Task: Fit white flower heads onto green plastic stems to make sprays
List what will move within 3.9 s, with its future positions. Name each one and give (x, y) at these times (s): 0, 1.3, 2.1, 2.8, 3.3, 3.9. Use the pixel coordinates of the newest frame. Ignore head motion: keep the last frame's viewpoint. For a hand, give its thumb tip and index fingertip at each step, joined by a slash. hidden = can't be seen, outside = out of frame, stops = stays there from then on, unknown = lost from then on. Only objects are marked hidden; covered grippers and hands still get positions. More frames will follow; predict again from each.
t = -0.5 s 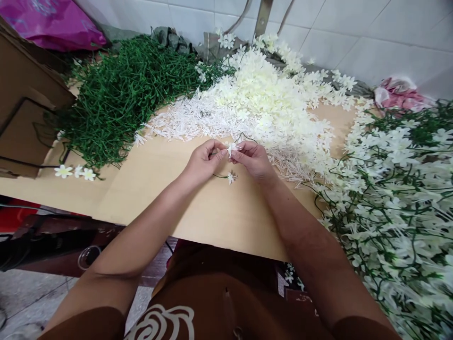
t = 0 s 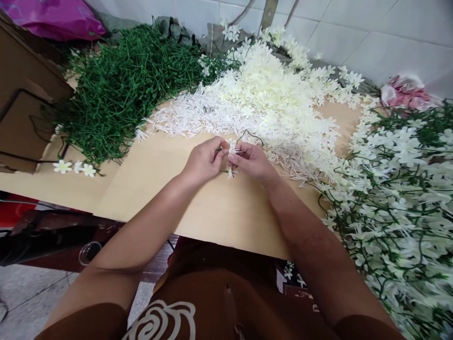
left hand: (223, 152)/(225, 152) (227, 151)/(222, 152) (233, 148)/(227, 148) (234, 146)/(228, 149) (231, 144)/(224, 154) (233, 158)/(226, 167)

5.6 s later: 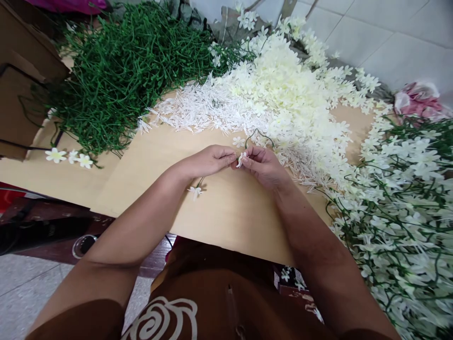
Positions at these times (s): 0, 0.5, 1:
right hand: (240, 162)/(244, 159) (239, 165)/(242, 161) (231, 166)/(243, 161)

